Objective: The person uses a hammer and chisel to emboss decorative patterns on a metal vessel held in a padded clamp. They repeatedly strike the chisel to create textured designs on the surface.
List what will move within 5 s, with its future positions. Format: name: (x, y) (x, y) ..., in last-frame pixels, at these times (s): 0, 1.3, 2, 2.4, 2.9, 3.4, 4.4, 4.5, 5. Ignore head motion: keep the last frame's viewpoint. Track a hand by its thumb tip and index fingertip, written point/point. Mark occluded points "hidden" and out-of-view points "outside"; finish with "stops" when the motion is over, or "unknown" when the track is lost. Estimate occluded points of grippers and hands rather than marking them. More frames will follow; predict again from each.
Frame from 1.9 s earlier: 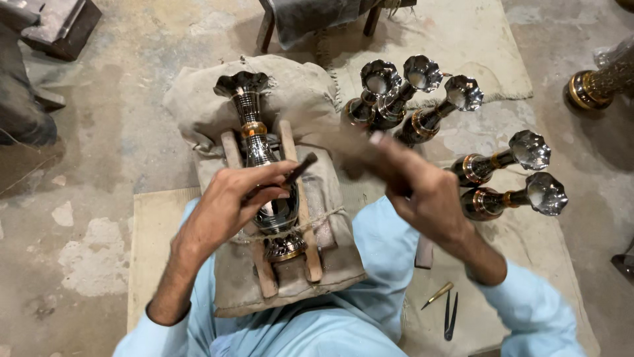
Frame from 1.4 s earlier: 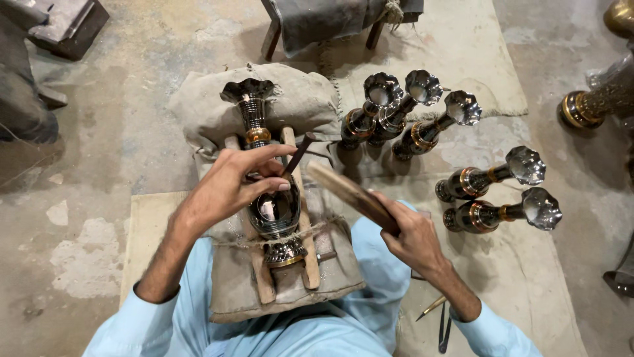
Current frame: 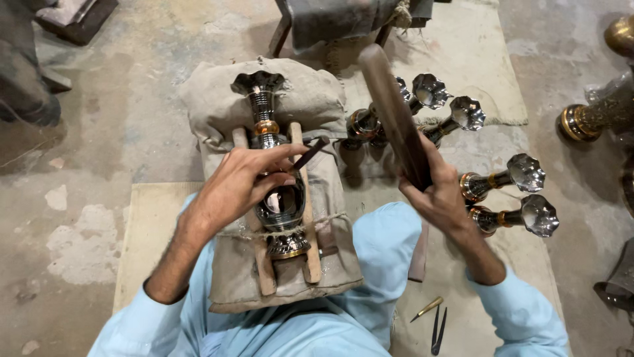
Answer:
wooden striking stick: (398, 124) (267, 82) (257, 77) (361, 122) (275, 86) (276, 76) (348, 93) (370, 123) (368, 137)
dark metal chisel: (306, 158) (244, 158) (249, 169) (239, 167) (235, 168) (241, 162) (279, 150) (283, 151) (296, 151)
left hand: (291, 181)/(304, 144) (266, 178)/(238, 155) (268, 184)/(243, 163) (265, 178)/(234, 160) (263, 179)/(228, 163) (266, 175)/(235, 157) (282, 176)/(272, 142) (284, 178)/(275, 143) (289, 180)/(291, 142)
right hand: (406, 180)/(403, 133) (332, 91)/(270, 50) (328, 98)/(284, 64) (371, 122)/(330, 107) (328, 79)/(268, 58) (332, 78)/(282, 57) (391, 137)/(368, 88) (398, 140)/(373, 101) (407, 165)/(386, 118)

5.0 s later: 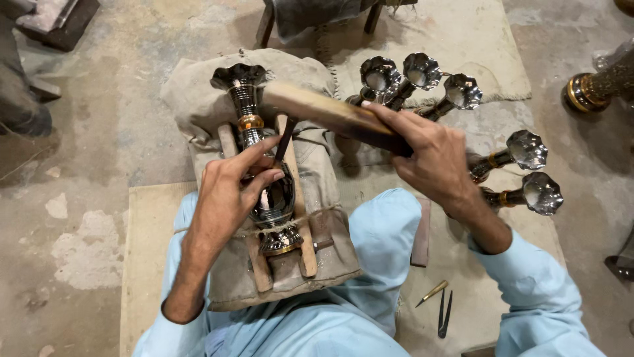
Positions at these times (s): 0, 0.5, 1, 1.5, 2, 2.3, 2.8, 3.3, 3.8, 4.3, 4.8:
wooden striking stick: (359, 124) (389, 148) (412, 199) (354, 145) (339, 132) (331, 109) (288, 111) (236, 122) (317, 111) (314, 113) (309, 114)
dark metal chisel: (283, 144) (297, 160) (271, 156) (281, 163) (284, 161) (276, 164) (240, 167) (226, 176) (235, 167) (243, 172) (247, 165)
left hand: (279, 174)/(278, 135) (283, 180)/(294, 142) (271, 184)/(267, 145) (272, 183)/(277, 145) (274, 186)/(279, 149) (268, 187)/(269, 151) (260, 186)/(232, 161) (254, 188)/(220, 172) (261, 183)/(232, 162) (262, 185)/(233, 164) (267, 185)/(238, 161)
right hand: (401, 151)/(375, 104) (394, 172)/(396, 142) (342, 234)/(353, 222) (383, 166)/(394, 139) (375, 163)/(380, 134) (366, 151)/(372, 127) (337, 113)/(281, 83) (272, 120)/(230, 94) (354, 117)/(310, 92) (338, 108)/(296, 75) (349, 120)/(313, 89)

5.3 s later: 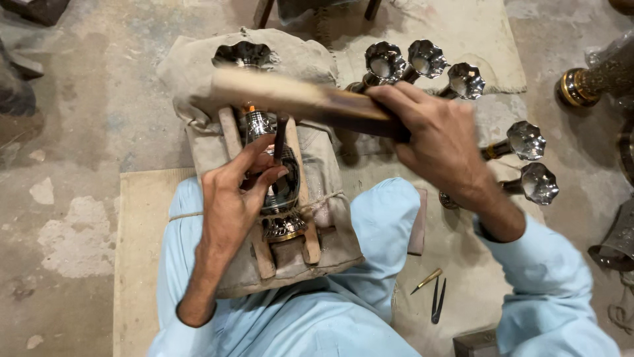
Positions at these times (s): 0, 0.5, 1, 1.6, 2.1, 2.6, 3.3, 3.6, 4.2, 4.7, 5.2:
wooden striking stick: (332, 106) (394, 146) (416, 194) (382, 200) (363, 201) (397, 221) (423, 215) (424, 191) (371, 124) (346, 101) (304, 79)
dark metal chisel: (279, 142) (312, 158) (325, 176) (327, 179) (328, 174) (326, 192) (326, 191) (320, 176) (285, 149) (264, 155) (247, 156)
left hand: (278, 170)/(273, 134) (294, 181)/(307, 146) (286, 185)/(328, 162) (290, 181)/(329, 172) (298, 184)/(331, 165) (290, 183)/(331, 176) (283, 177)/(325, 175) (282, 182)/(317, 163) (278, 170)/(279, 134) (274, 171)/(256, 142) (264, 174)/(240, 149)
right hand: (383, 133)/(370, 97) (397, 185)/(405, 154) (392, 205)/(402, 191) (387, 217)/(392, 200) (372, 232)/(375, 193) (392, 224)/(402, 209) (400, 215)/(408, 201) (409, 204)/(414, 181) (416, 138)/(407, 92) (376, 105)/(321, 52) (340, 93)/(269, 49)

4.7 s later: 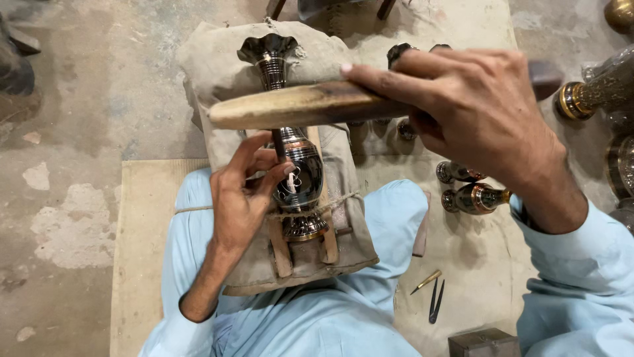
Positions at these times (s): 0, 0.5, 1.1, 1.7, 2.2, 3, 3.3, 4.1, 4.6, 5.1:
wooden striking stick: (376, 99) (341, 74) (388, 91) (376, 141) (394, 153) (393, 193) (354, 198) (414, 201) (426, 149) (368, 153)
dark metal chisel: (279, 149) (261, 148) (263, 148) (318, 151) (320, 155) (326, 153) (334, 159) (340, 173) (326, 147) (276, 129)
left hand: (288, 166)/(272, 135) (278, 168)/(255, 141) (282, 167)/(255, 139) (300, 174)/(315, 139) (299, 177)/(316, 144) (301, 175)/(327, 148) (316, 172)/(339, 148) (311, 176)/(341, 160) (301, 166)/(321, 133) (287, 153)/(269, 116)
right hand: (403, 106)/(360, 47) (374, 91)/(311, 40) (394, 100)/(339, 44) (415, 174)/(408, 134) (421, 180)/(424, 149) (395, 214)/(403, 189) (378, 221)/(376, 191) (383, 210)/(400, 192) (399, 183)/(411, 156) (399, 175)/(385, 135)

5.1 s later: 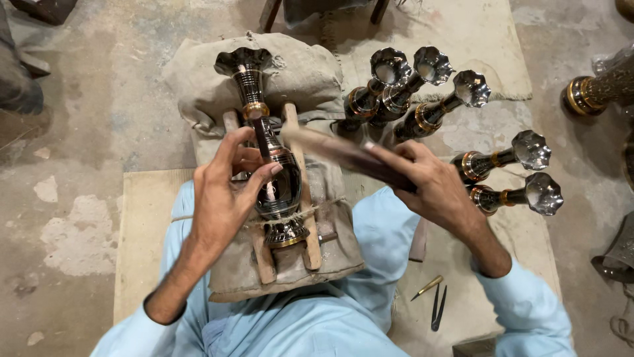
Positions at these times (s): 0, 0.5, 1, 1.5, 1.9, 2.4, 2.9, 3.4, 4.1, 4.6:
wooden striking stick: (362, 162) (363, 93) (348, 99) (369, 116) (374, 153) (390, 182) (399, 183) (387, 153) (401, 128) (382, 126)
dark metal chisel: (265, 144) (254, 147) (268, 145) (291, 143) (312, 156) (328, 172) (303, 150) (285, 124) (296, 131) (296, 134)
left hand: (277, 167)/(257, 131) (274, 171)/(248, 144) (279, 172)/(261, 138) (285, 174)/(285, 137) (292, 181)/(306, 145) (300, 190)/(325, 164) (290, 169)/(313, 144) (279, 155)/(282, 115) (284, 161)/(294, 120) (283, 161)/(296, 122)
right hand: (394, 183)/(377, 144) (381, 100)/(348, 56) (385, 111)/(354, 68) (403, 148)/(388, 101) (403, 181)/(410, 143) (399, 212)/(409, 192) (388, 213)/(399, 195) (373, 193)/(379, 159) (416, 149)/(407, 99) (418, 154)/(414, 105)

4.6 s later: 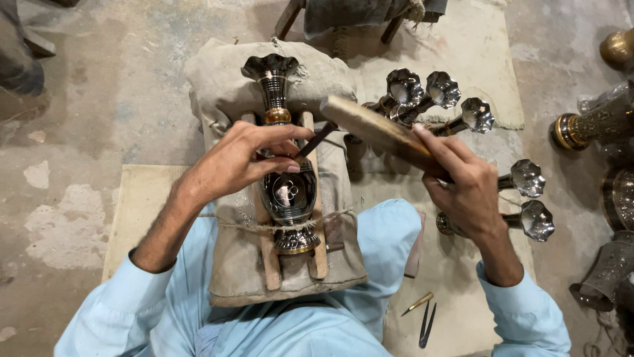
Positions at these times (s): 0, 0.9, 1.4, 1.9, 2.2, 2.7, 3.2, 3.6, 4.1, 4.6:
wooden striking stick: (394, 141) (368, 168) (348, 151) (332, 151) (385, 163) (370, 170) (403, 167) (416, 157) (401, 171) (376, 157)
dark metal chisel: (313, 142) (258, 122) (245, 165) (250, 150) (227, 159) (299, 170) (319, 180) (322, 182) (321, 177) (306, 171)
dark metal vase with fluted rim: (283, 160) (283, 160) (291, 148) (286, 149) (280, 157) stops
left hand: (298, 167)/(314, 130) (266, 154)/(256, 115) (248, 190)/(245, 158) (251, 186)/(248, 152) (244, 184)/(227, 147) (289, 193)/(297, 157) (300, 199)/(320, 167) (301, 199)/(320, 168) (300, 196)/(315, 164) (296, 191)/(300, 157)
right hand: (426, 171)/(428, 125) (399, 199)/(384, 155) (349, 187)/(338, 138) (339, 197)/(327, 135) (346, 209)/(354, 171) (375, 211)/(387, 170) (409, 199)/(421, 166) (412, 196)/(422, 166) (416, 188)/(421, 154) (427, 177)/(424, 136)

